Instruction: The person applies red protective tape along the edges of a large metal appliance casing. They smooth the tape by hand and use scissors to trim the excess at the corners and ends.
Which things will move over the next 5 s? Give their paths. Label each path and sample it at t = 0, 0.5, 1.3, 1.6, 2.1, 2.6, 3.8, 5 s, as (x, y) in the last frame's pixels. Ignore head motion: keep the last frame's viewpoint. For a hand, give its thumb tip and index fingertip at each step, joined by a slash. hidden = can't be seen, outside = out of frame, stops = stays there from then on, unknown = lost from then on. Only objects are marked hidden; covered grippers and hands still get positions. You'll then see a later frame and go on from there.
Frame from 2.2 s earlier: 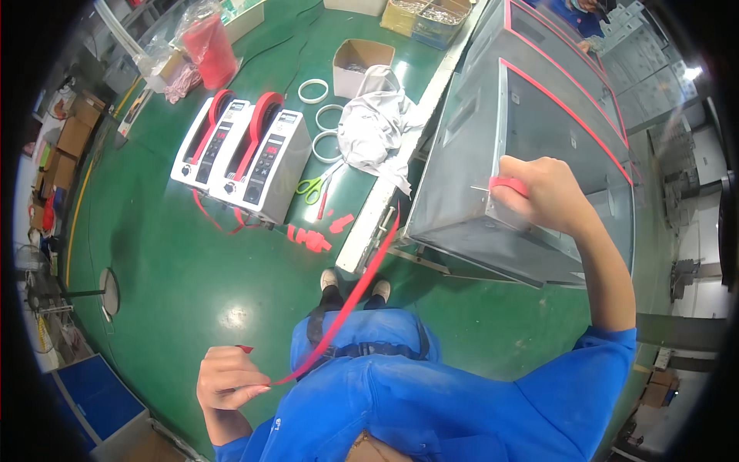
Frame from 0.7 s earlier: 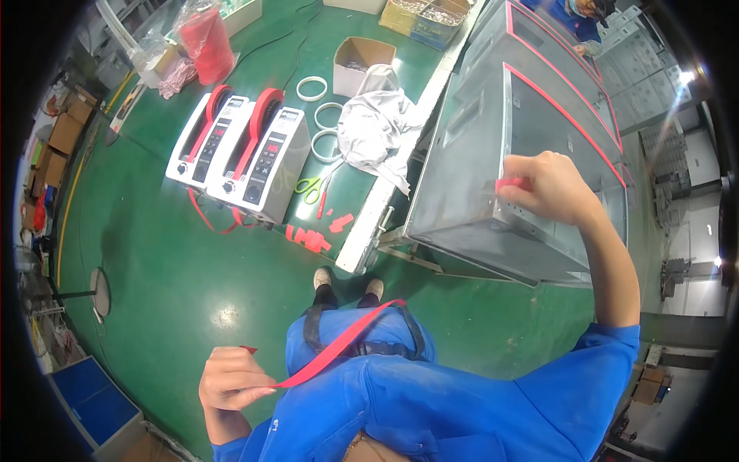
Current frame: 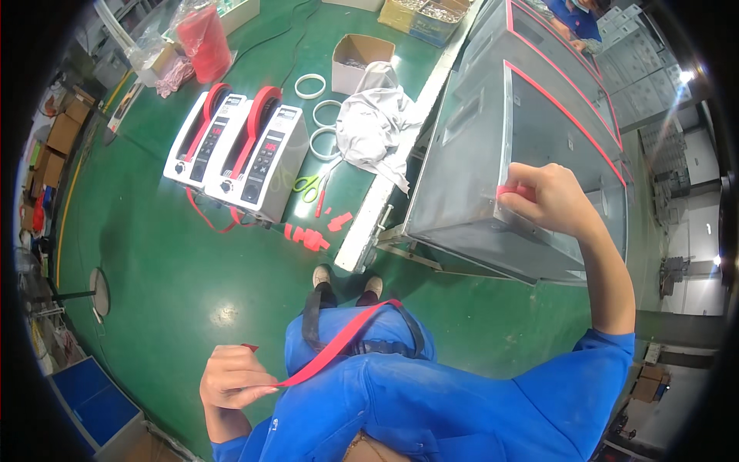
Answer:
red utility knife: (508, 192) (488, 191) (335, 198) (333, 168) stops
long red tape strip: (338, 343) (338, 320) (333, 309) (312, 304) (396, 298) (395, 303) (226, 200) (303, 104)
small open cardboard box: (361, 61) (361, 61) (361, 61) (361, 61) (361, 61) (361, 61) (360, 63) outside
left hand: (278, 393)/(269, 383) (286, 392)/(277, 382) (281, 353)/(278, 340) (288, 314)/(289, 307) (311, 259)/(311, 252) (331, 298)/(332, 290) (165, 297)/(166, 285) (266, 119)/(267, 124)
right hand: (508, 199)/(518, 193) (493, 201)/(501, 189) (353, 215)/(363, 211) (312, 293)/(297, 268) (467, 335)/(464, 333) (455, 310)/(451, 309) (353, 88)/(360, 79) (445, 6)/(451, 4)

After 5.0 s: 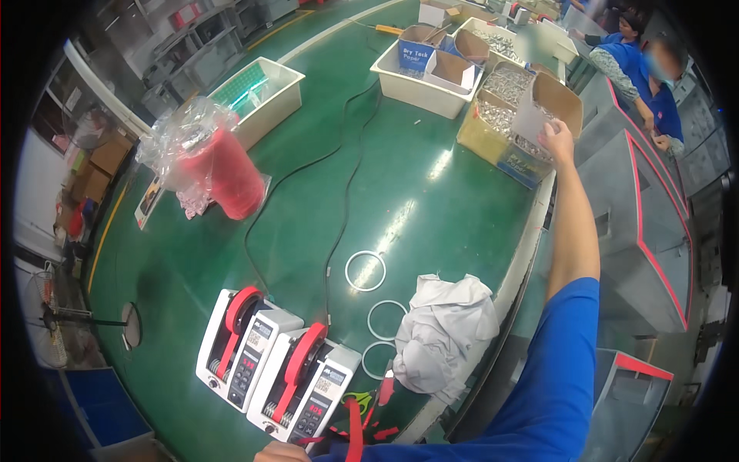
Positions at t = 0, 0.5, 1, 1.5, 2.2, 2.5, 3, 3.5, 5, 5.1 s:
long red tape strip: (356, 433) (360, 451) outside outside outside outside outside outside outside outside
small open cardboard box: (547, 112) (572, 150) stops
right hand: (543, 123)/(548, 119) (453, 158)/(445, 151) outside outside outside outside (633, 459)/(633, 458) (630, 460)/(629, 459) stops

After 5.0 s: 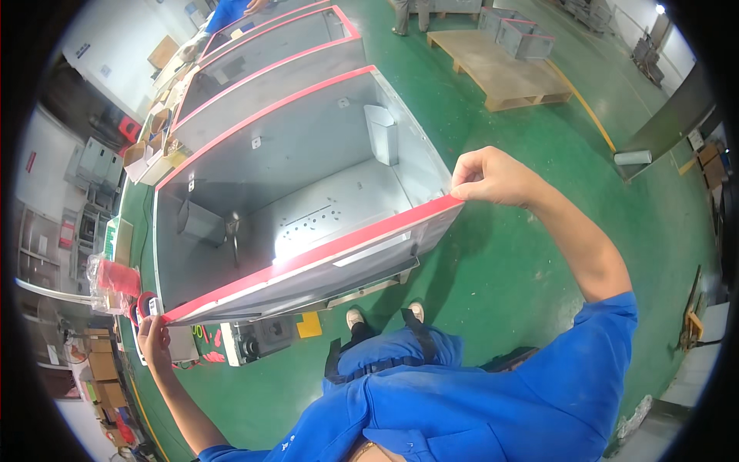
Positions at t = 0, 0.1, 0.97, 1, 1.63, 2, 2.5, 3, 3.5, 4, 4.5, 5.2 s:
long red tape strip: (314, 255) (314, 256) (314, 256) (314, 257) (308, 261) (302, 265) (294, 270) (287, 272) (278, 274) (265, 280) (261, 282) (240, 287)
left hand: (155, 316)/(155, 320) (155, 317)/(155, 320) (155, 317)/(156, 321) (155, 317)/(156, 321) (156, 317)/(156, 321) (157, 317)/(156, 321) (162, 318)/(160, 320) (163, 317)/(161, 320) (164, 317)/(163, 317) (166, 316)/(164, 318) stops
right hand: (457, 194)/(462, 193) (456, 194)/(462, 192) (457, 195)/(463, 193) (458, 195)/(464, 193) (464, 185)/(463, 179) (462, 189)/(465, 183) (466, 186)/(467, 181) (471, 184)/(472, 179) (400, 249)/(390, 220) (374, 257)/(357, 228) (379, 251)/(361, 227) (291, 288)/(268, 268)

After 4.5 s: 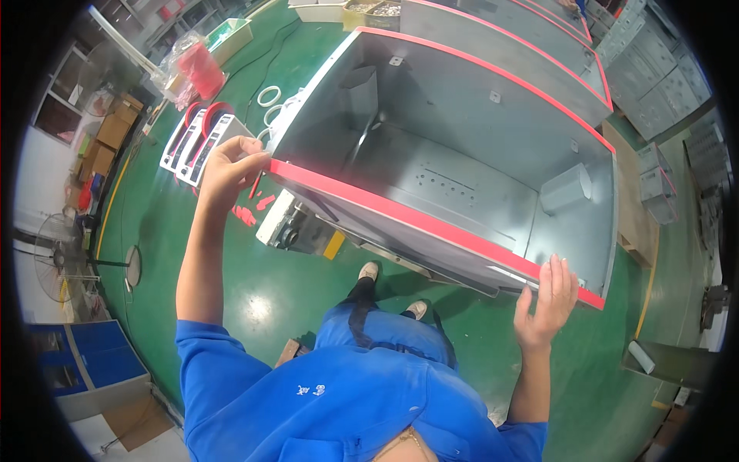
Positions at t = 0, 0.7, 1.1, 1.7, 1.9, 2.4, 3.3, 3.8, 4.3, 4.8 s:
long red tape strip: (439, 229) (422, 214) (414, 208) (410, 206) (409, 206) (402, 200) (403, 201) (396, 203) (415, 231) (454, 243)
left hand: (265, 156)/(255, 157) (271, 158)/(263, 156) (275, 157)/(267, 155) (278, 157)/(269, 156) (278, 157)/(270, 156) (279, 155)/(270, 159) (279, 157)/(271, 159) (258, 154)/(259, 144) (252, 161)/(259, 144) (291, 156)/(312, 136)
right hand: (531, 287)/(546, 264) (455, 257)/(461, 226) (460, 256)/(464, 225) (461, 256)/(466, 225) (441, 254)/(447, 217) (395, 233)/(386, 197) (398, 228)/(387, 196) (391, 230)/(386, 196) (269, 197)/(271, 169) (552, 305)/(576, 284)

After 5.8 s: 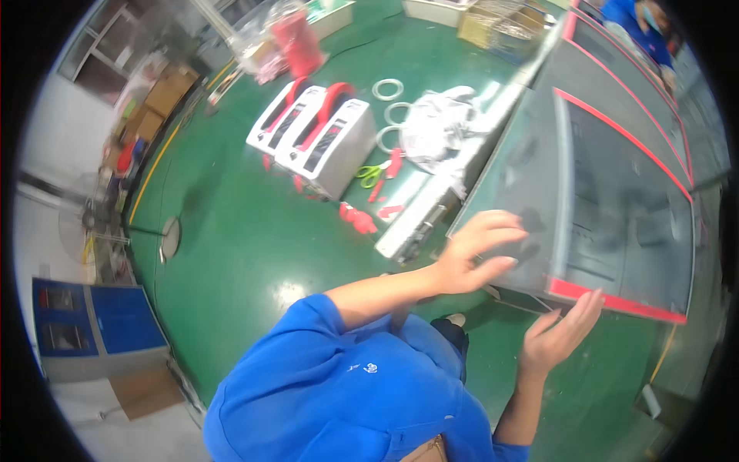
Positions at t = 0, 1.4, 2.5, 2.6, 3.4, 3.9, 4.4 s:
short red tape strip: hidden (417, 284) (561, 190) stops
large gray metal casing: (583, 208) (595, 220) stops
left hand: (498, 260)/(509, 233) (392, 277)/(411, 271) (558, 85)/(554, 88) (562, 88)/(558, 90) stops
right hand: (566, 312)/(589, 291) (453, 322)/(460, 318) (553, 300)/(550, 305) stops

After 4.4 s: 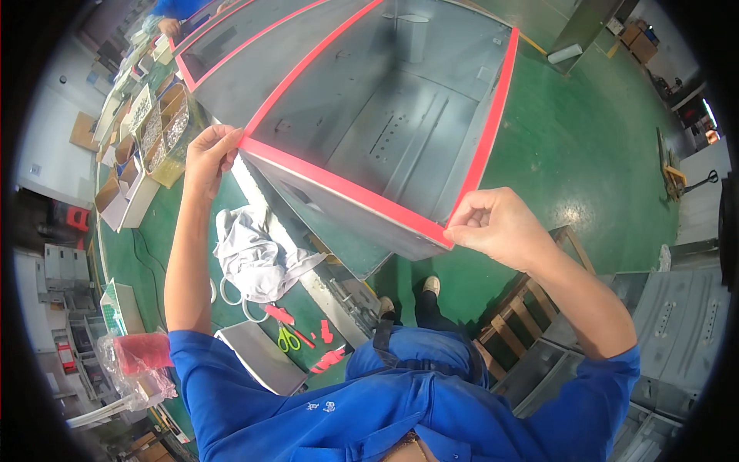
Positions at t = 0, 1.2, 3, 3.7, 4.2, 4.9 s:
short red tape strip: (345, 187) (341, 189) (333, 175) (343, 172) (337, 174) (333, 198)
large gray metal casing: (383, 126) (383, 126) (383, 126) (383, 126) (383, 126) (377, 109)
left hand: (238, 132)/(236, 136) (236, 135)/(234, 139) (253, 132)/(250, 135) (245, 129)/(245, 121) (250, 127)/(256, 124) (226, 162)/(231, 157)
right hand: (451, 232)/(458, 235) (458, 254)/(453, 238) (484, 248)/(463, 234) (485, 248)/(463, 233) (478, 249)/(459, 233) (486, 210)/(475, 215)

